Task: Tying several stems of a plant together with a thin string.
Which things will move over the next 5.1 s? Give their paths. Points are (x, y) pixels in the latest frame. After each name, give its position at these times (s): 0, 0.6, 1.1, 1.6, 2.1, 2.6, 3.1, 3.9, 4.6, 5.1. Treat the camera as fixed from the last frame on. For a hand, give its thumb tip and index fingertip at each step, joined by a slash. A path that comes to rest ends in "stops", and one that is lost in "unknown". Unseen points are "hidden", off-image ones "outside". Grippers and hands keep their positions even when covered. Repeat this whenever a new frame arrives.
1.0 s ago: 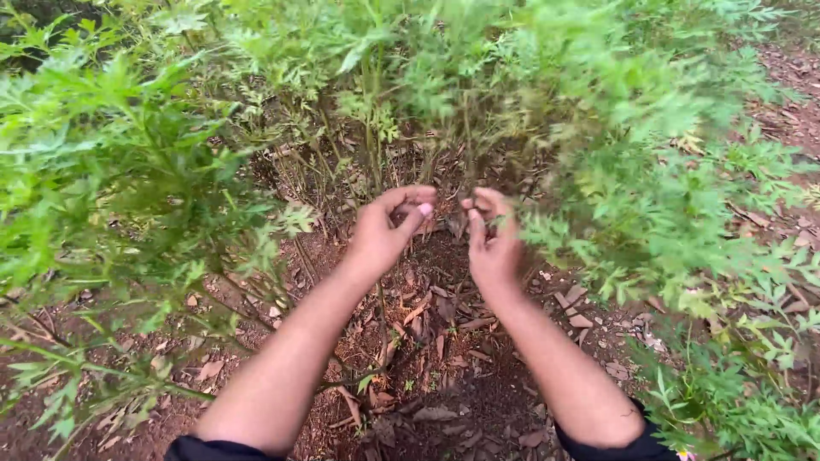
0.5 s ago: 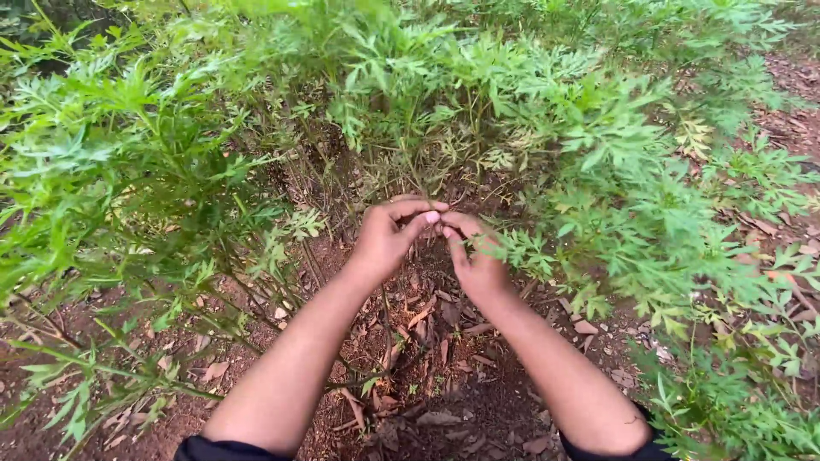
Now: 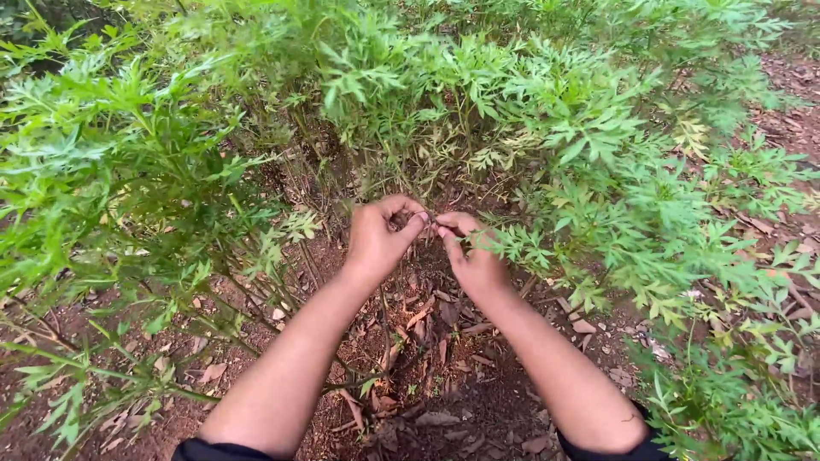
thin string: (432, 222) (442, 215) (438, 220) (435, 228) (430, 229) (432, 235) (431, 225) (442, 226) (439, 214) (442, 205)
left hand: (419, 219)/(420, 214) (430, 216)/(433, 207) (427, 215)/(429, 210) (423, 229)/(418, 226) (411, 235)/(412, 234) (417, 234)/(411, 232) (411, 220)/(419, 221) (424, 227)/(421, 228) (432, 209)/(424, 198) (424, 207)/(424, 200)
right hand: (448, 229)/(441, 217) (446, 224)/(449, 220) (448, 235)/(446, 233) (447, 232)/(443, 230) (448, 232)/(443, 224) (446, 242)/(440, 234) (444, 236)/(440, 232) (459, 231)/(458, 229) (450, 219)/(447, 211) (459, 211)/(455, 215)

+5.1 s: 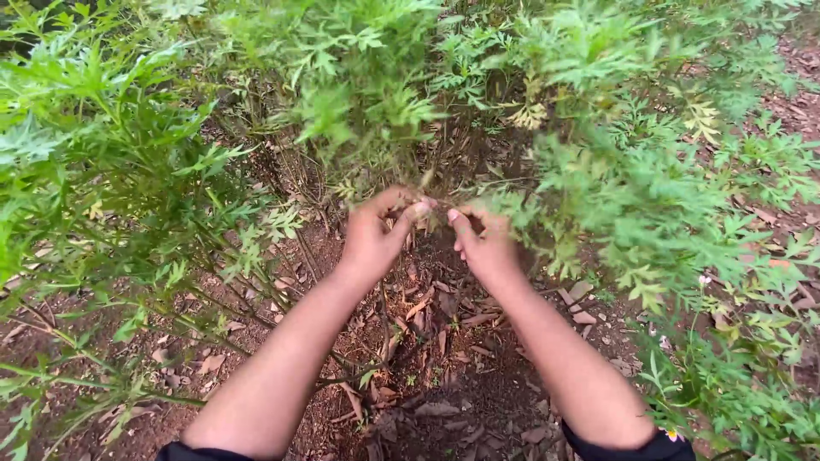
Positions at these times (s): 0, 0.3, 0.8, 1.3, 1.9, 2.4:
thin string: (439, 209) (438, 217) (427, 218) (431, 224) (429, 221) (440, 227)
bunch of leafy plant stems: (395, 173) (394, 174) (371, 175) (391, 176) (376, 175) (364, 174)
left hand: (420, 211)/(420, 204) (419, 221)/(421, 211) (411, 218)/(406, 221) (417, 222)/(416, 218) (411, 221)/(411, 223) (403, 220)/(405, 221)
right hand: (457, 214)/(453, 218) (449, 220)/(440, 218) (434, 233)/(436, 221) (438, 228)/(438, 232) (430, 246)/(441, 233) (468, 222)/(461, 227)

